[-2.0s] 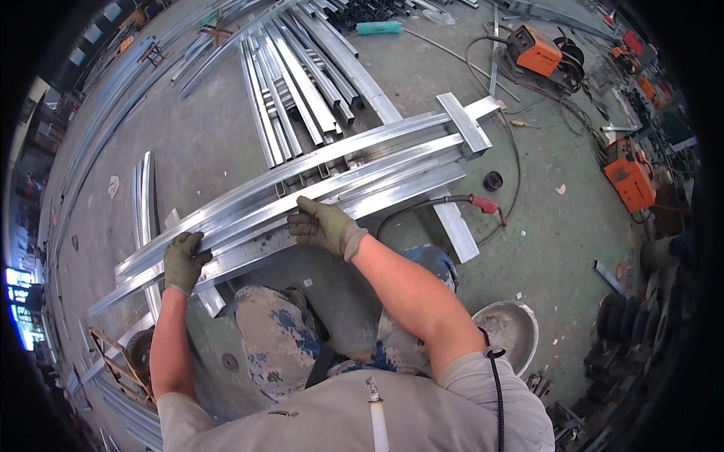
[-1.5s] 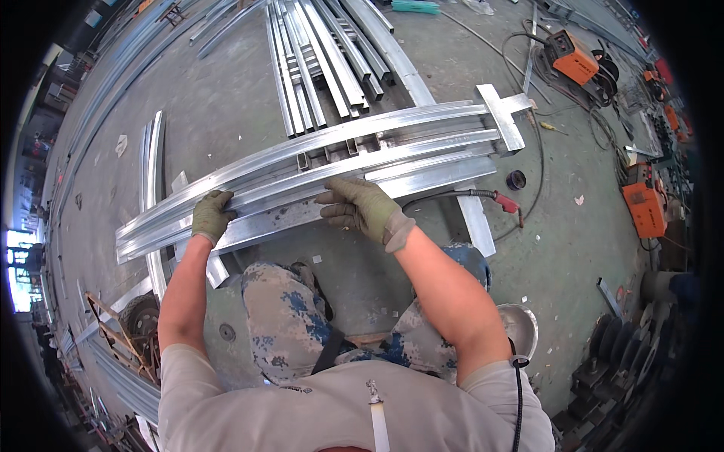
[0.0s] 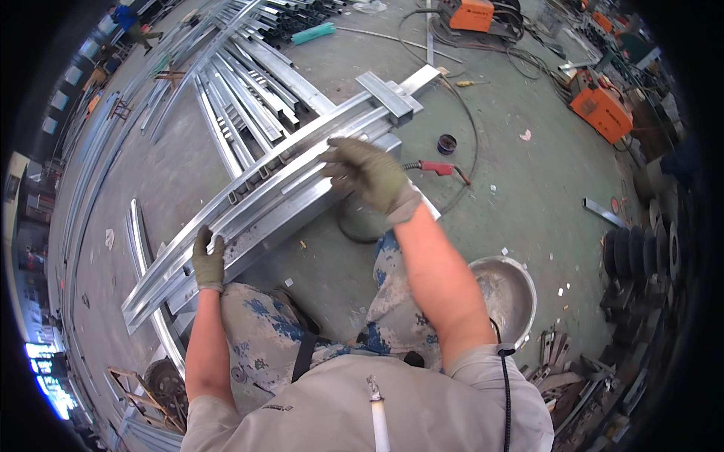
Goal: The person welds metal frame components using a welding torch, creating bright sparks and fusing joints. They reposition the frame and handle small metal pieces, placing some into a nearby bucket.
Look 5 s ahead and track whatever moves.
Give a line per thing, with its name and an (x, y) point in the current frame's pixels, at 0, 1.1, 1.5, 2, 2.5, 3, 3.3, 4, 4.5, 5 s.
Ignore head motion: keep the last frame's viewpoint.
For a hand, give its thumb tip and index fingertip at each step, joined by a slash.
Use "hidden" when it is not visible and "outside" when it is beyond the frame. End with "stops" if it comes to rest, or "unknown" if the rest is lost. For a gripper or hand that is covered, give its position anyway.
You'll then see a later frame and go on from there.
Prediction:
long galvanized steel tube: (267, 194) (219, 226) stops
left hand: (216, 236)/(204, 226) (192, 229)/(188, 222) (193, 232)/(189, 225) (192, 232)/(188, 226) (197, 235)/(193, 228) (201, 235)/(196, 227) (206, 235)/(203, 230) (227, 230)/(223, 223) (224, 236)/(219, 230) (276, 236)/(266, 222)
right hand: (343, 139)/(331, 143) (476, 319)/(481, 325) (464, 304)/(465, 306) (442, 298)/(470, 306) (450, 306)/(471, 307) (450, 314)/(468, 312) (439, 308)/(468, 307) (445, 306)/(457, 310) (443, 305)/(450, 306) (482, 237)/(484, 245)

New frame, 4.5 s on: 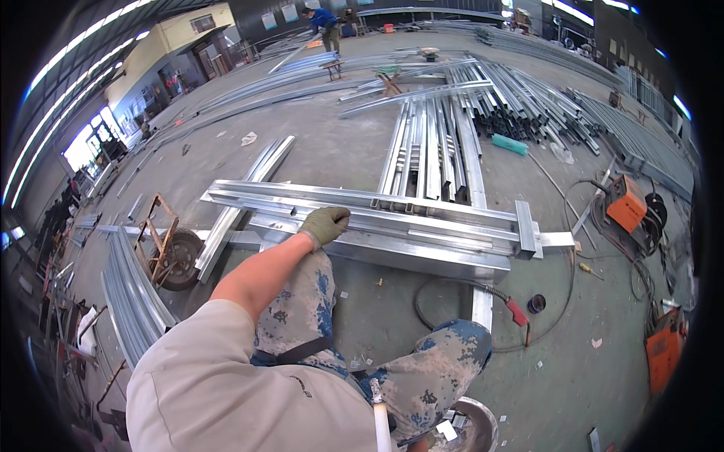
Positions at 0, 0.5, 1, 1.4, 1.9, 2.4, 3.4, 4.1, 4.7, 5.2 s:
short steel tube spacer: hidden hidden (447, 284) (417, 268) (398, 217) (398, 218) (401, 221) (402, 220) (399, 220) (404, 213)
short steel tube spacer: hidden hidden (456, 290) (454, 266) (463, 231) (448, 230) (441, 232) (455, 234) (449, 234) (460, 226)
left hand: (348, 220)/(348, 214) (384, 254)/(385, 241) (457, 275)/(459, 271) (428, 253)/(432, 255) (407, 211)/(407, 212) (396, 222)/(397, 215) (397, 225)/(399, 215) (402, 222)/(400, 218) (403, 220)/(400, 216) (409, 209)/(408, 208)
right hand: (420, 422)/(422, 428) (502, 394)/(497, 401) (429, 288)/(453, 271) (448, 265)/(462, 255) (459, 227)/(473, 217) (447, 222)/(461, 215) (438, 223)/(451, 221) (449, 227)/(458, 215) (446, 228)/(453, 217) (456, 215)/(461, 212)

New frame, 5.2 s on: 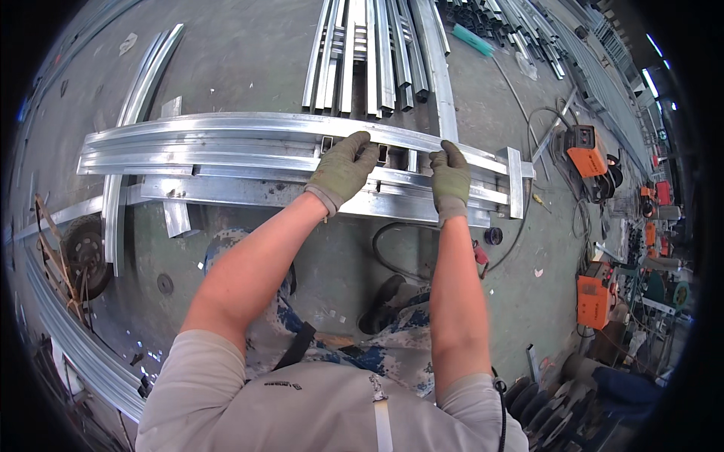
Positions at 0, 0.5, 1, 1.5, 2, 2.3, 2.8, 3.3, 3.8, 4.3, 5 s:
short steel tube spacer: (434, 163) (404, 163) (399, 155) (392, 155) hidden hidden hidden hidden hidden hidden hidden
short steel tube spacer: hidden hidden hidden hidden hidden hidden hidden hidden (409, 355) (464, 293) (384, 234)
short steel tube spacer: hidden hidden hidden hidden hidden hidden hidden hidden (415, 350) (481, 264) (415, 214)
left hand: (376, 149)/(366, 139) (380, 152)/(367, 134) (369, 157)/(347, 134) (363, 159)/(344, 134) (353, 150)/(339, 125) (337, 147)/(327, 127) (280, 161)/(273, 147) (280, 175)/(275, 162) (326, 198)/(320, 180) (471, 287)/(469, 267) (402, 211)/(404, 206)
right hand: (431, 150)/(435, 141) (401, 163)/(407, 153) (395, 150)/(408, 146) (392, 166)/(389, 163) (502, 246)/(495, 242) (453, 335)/(448, 336) (400, 342)/(418, 348) (398, 340)/(403, 349) (426, 352)/(419, 347) (449, 289)/(470, 266) (408, 214)/(405, 210)

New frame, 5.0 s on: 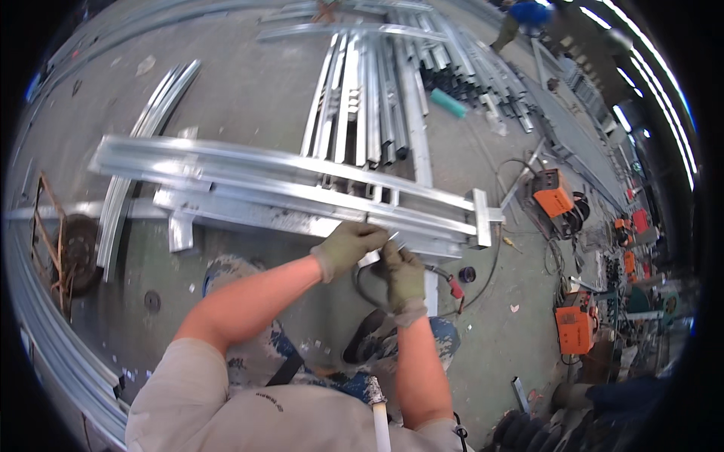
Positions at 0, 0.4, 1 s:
short steel tube spacer: (369, 258) (318, 181) (315, 166)
short steel tube spacer: (395, 241) (369, 193) (365, 193)
left hand: (384, 236)/(385, 235) (319, 158)/(321, 159) (309, 140)/(312, 141)
right hand: (389, 239)/(386, 239) (369, 196)/(375, 194) (354, 191)/(368, 195)

